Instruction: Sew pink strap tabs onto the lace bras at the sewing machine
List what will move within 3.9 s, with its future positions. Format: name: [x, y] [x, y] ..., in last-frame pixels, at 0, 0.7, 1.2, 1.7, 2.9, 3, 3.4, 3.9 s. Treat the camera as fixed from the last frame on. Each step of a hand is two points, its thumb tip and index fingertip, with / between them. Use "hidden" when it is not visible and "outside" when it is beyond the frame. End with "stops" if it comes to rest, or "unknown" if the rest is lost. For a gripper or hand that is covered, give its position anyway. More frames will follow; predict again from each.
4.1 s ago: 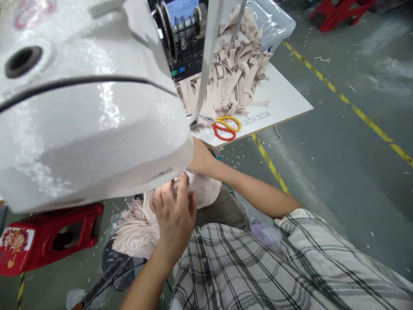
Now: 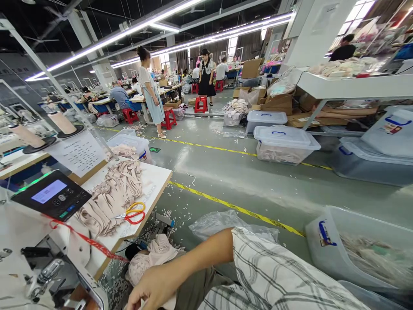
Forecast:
pink lace bra: hidden [122, 302] [121, 309] outside outside outside outside outside
right hand: outside outside outside [139, 306]/[135, 309] outside outside outside outside

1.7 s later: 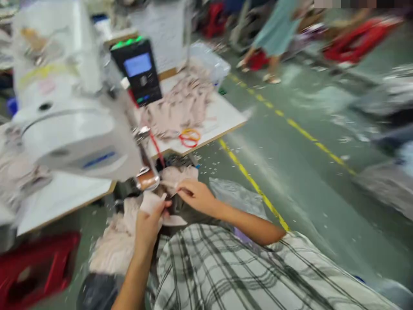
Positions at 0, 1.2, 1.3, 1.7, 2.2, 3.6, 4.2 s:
pink lace bra: [158, 207] [155, 206] [155, 206] [153, 204] [159, 199] [132, 208] [136, 195]
left hand: [163, 204]/[163, 206] [166, 207]/[167, 210] [166, 207]/[167, 207] [162, 205]/[164, 208] [168, 205]/[170, 201] [119, 249]/[106, 207] [151, 204]/[148, 187]
right hand: [178, 195]/[174, 194] [169, 207]/[170, 209] [169, 208]/[171, 209] [173, 200]/[170, 200] [177, 202]/[173, 200] [149, 192]/[148, 195] [148, 182]/[150, 183]

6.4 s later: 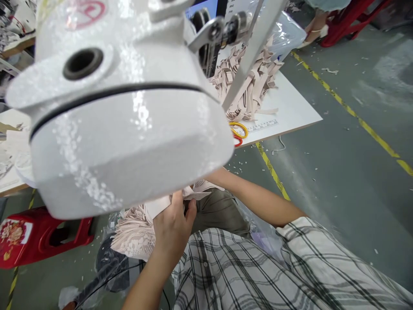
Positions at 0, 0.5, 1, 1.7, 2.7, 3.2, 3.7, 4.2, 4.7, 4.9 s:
pink lace bra: [177, 196] [173, 195] [178, 193] [221, 207] [197, 211] [191, 207] [190, 212] [188, 223] [186, 227] [186, 227]
red and yellow scissors: [237, 133] [237, 133] [237, 133] [237, 133] [237, 133] [237, 133] [245, 133] [227, 227] stops
left hand: [189, 199]/[177, 179] [189, 199]/[176, 177] [193, 202]/[166, 182] [219, 245]/[224, 222] [195, 213]/[199, 223] [187, 210]/[184, 223] [182, 212]/[183, 211] [186, 218]/[191, 224] [186, 220]/[188, 234] [187, 221]/[190, 234]

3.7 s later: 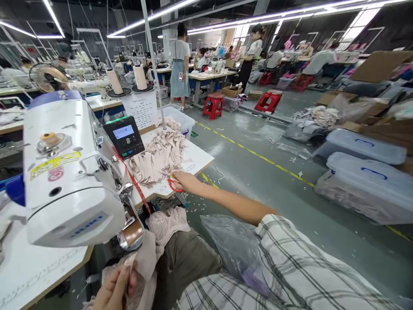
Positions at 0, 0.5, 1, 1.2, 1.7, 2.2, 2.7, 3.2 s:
pink lace bra: [141, 263] [138, 274] [140, 283] [140, 283] [138, 284] [134, 285] [132, 283] [133, 282]
red and yellow scissors: [174, 183] [172, 266] [172, 271] [172, 272] [176, 269] [162, 277] [165, 273] [156, 277]
left hand: [130, 263]/[136, 267] [136, 268]/[143, 275] [139, 274]/[143, 291] [140, 275]/[145, 290] [133, 279]/[140, 285] [132, 274]/[137, 287] [128, 274]/[134, 290] [130, 273]/[138, 281]
right hand: [175, 185]/[174, 180] [181, 268]/[171, 258] [179, 272]/[169, 265] [179, 273]/[169, 265] [186, 271]/[174, 260] [173, 280]/[161, 266] [177, 271]/[168, 263] [171, 280]/[160, 265]

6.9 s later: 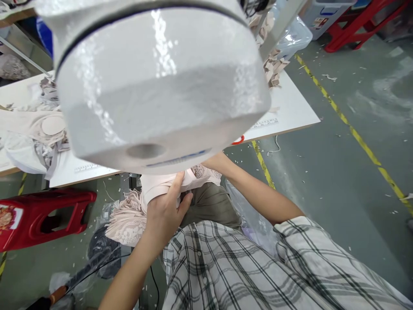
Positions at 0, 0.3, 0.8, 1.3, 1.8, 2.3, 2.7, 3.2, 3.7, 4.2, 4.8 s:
pink lace bra: [174, 183] [174, 182] [172, 182] [174, 182] [174, 181] [175, 181] [172, 183] [176, 184] [209, 191] [207, 206] [195, 209]
left hand: [189, 194]/[180, 172] [188, 194]/[180, 172] [187, 193]/[180, 172] [188, 193]/[179, 171] [187, 194]/[179, 171] [186, 192]/[176, 172] [185, 194]/[173, 173] [198, 203]/[178, 177] [222, 226]/[210, 193] [215, 220]/[229, 196] [200, 228]/[206, 243]
right hand: [183, 147]/[189, 151] [183, 147]/[187, 151] [183, 147]/[186, 150] [182, 146]/[185, 150] [186, 147]/[183, 143] [197, 148]/[196, 146] [197, 152]/[196, 152] [197, 176]/[197, 167] [223, 188]/[216, 188] [221, 214]/[215, 215] [215, 223]/[214, 223]

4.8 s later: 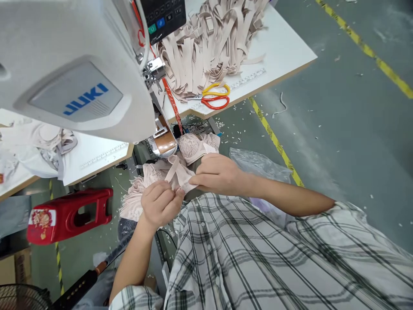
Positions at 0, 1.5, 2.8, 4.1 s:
pink lace bra: [177, 175] [250, 128] [147, 195] [147, 195]
pink lace bra: [197, 146] hidden [195, 155] [209, 173]
left hand: [180, 188]/[185, 198] [166, 161]/[166, 151] [133, 207]/[133, 216] [191, 160]/[190, 153]
right hand: [193, 182]/[193, 182] [390, 67]/[339, 72] [182, 161]/[180, 152] [170, 81]/[164, 76]

